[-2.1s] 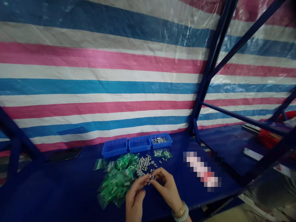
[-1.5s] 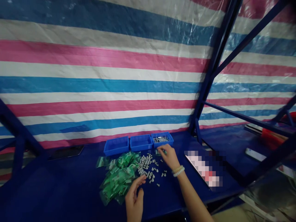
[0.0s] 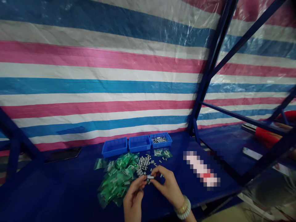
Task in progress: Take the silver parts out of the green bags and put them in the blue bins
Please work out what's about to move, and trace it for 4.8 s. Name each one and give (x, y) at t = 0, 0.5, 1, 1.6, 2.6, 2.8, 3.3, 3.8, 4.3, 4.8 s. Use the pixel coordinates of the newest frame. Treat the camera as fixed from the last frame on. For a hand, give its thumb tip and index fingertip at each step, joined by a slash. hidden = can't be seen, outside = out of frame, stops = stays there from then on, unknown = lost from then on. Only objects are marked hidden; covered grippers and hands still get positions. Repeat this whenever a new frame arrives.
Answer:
small silver part: (150, 178) (159, 140) hidden hidden hidden hidden hidden hidden hidden hidden
small silver part: hidden hidden hidden (141, 169) (148, 156) (150, 148) hidden hidden hidden hidden
left hand: (145, 189)/(144, 178) (134, 179)/(139, 173) (138, 181)/(140, 180) (141, 169)/(143, 168) (146, 159)/(146, 158) (141, 157)/(143, 155) (140, 175)/(139, 174) (142, 179)/(141, 178) (141, 159)/(142, 159) (145, 161)/(144, 157)
right hand: (151, 180)/(151, 178) (160, 142)/(158, 140) (158, 148)/(155, 147) (152, 153)/(151, 149) (148, 159)/(150, 155) (151, 149)/(150, 147) (155, 148)/(151, 146) (154, 149)/(151, 147) (145, 160)/(143, 156) (144, 158)/(146, 156)

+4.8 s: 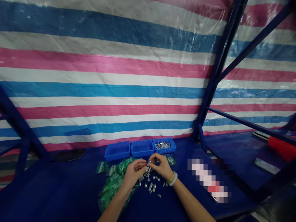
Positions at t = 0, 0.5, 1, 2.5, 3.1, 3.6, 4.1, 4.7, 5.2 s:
small silver part: (148, 163) (159, 144) (162, 143) hidden hidden hidden hidden hidden hidden
small silver part: hidden hidden hidden (150, 156) (163, 143) hidden hidden hidden hidden
small silver part: hidden hidden hidden hidden hidden hidden (147, 159) (150, 157) (161, 143)
left hand: (148, 167)/(146, 163) (143, 166)/(146, 163) (141, 180)/(141, 179) (147, 160)/(147, 158) (141, 174)/(142, 174) (142, 169)/(144, 169) (146, 160)/(147, 161) (147, 162)/(147, 159) (137, 158)/(140, 154)
right hand: (147, 164)/(149, 162) (159, 148)/(157, 144) (165, 148)/(162, 146) (150, 157)/(151, 156) (165, 148)/(162, 146) (161, 150)/(158, 148) (147, 162)/(146, 159) (148, 160)/(150, 158) (162, 145)/(161, 142)

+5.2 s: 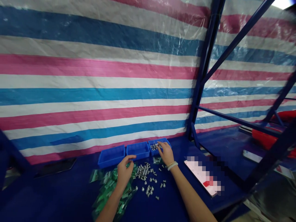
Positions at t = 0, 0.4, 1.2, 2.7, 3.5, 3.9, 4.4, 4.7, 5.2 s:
left hand: (133, 162)/(136, 158) (134, 170)/(139, 169) (135, 166)/(140, 167) (140, 170)/(144, 169) (142, 172)/(143, 173) (145, 173)/(146, 174) (144, 175)/(146, 175) (144, 176)/(146, 174) (142, 166)/(144, 164)
right hand: (158, 147)/(156, 143) (150, 170)/(146, 172) (149, 176)/(147, 172) (160, 147)/(160, 145) (164, 147)/(162, 144) (162, 148)/(160, 146) (160, 150)/(157, 149) (156, 154)/(153, 153) (147, 165)/(144, 162)

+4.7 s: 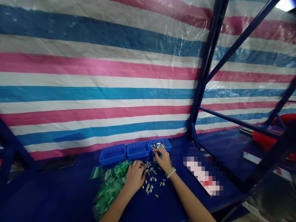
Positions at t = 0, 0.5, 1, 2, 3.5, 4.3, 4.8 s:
small silver part: hidden (144, 162) (145, 161) (160, 143) hidden hidden hidden
left hand: (144, 173)/(146, 172) (143, 164)/(144, 162) (144, 164)/(143, 161) (136, 158)/(137, 155) (136, 171)/(143, 166) (136, 173)/(141, 167) (138, 162)/(141, 158)
right hand: (156, 153)/(153, 152) (147, 163)/(144, 160) (146, 163)/(146, 161) (162, 143)/(161, 141) (158, 151)/(156, 148) (154, 153)/(151, 151) (147, 156)/(145, 156)

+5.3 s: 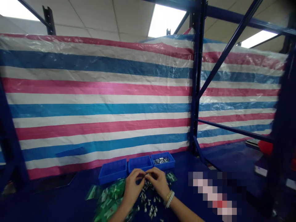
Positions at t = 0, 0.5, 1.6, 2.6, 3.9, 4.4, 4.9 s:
pile of green bags: (110, 201) (110, 201) (110, 201) (110, 201) (110, 201) (114, 215) (116, 212)
left hand: (145, 177)/(147, 176) (142, 178)/(145, 175) (133, 198)/(138, 181) (127, 181)/(129, 181) (130, 186)/(134, 181) (131, 189)/(137, 184) (113, 198)/(104, 188)
right hand: (145, 175)/(145, 174) (146, 176)/(148, 173) (158, 167)/(154, 167) (134, 198)/(132, 193) (138, 200)/(137, 195) (148, 180)/(144, 182) (144, 194)/(144, 190)

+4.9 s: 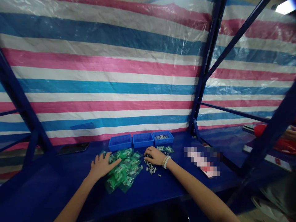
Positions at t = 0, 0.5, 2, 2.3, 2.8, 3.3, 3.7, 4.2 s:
small silver part: hidden hidden hidden (144, 139) (143, 131) (146, 132) stops
left hand: (119, 160)/(111, 154) (126, 149)/(124, 144) (141, 149)/(142, 143) (145, 151)/(145, 147) (142, 138)/(144, 137) (136, 143)/(139, 138) (138, 145)/(141, 143) (144, 149)/(145, 146)
right hand: (145, 159)/(144, 157) (155, 143)/(152, 141) (147, 146)/(146, 145) (145, 147)/(146, 147) (150, 141)/(148, 146) (151, 150)/(147, 150) (148, 150)/(147, 151) (146, 145)/(144, 142)

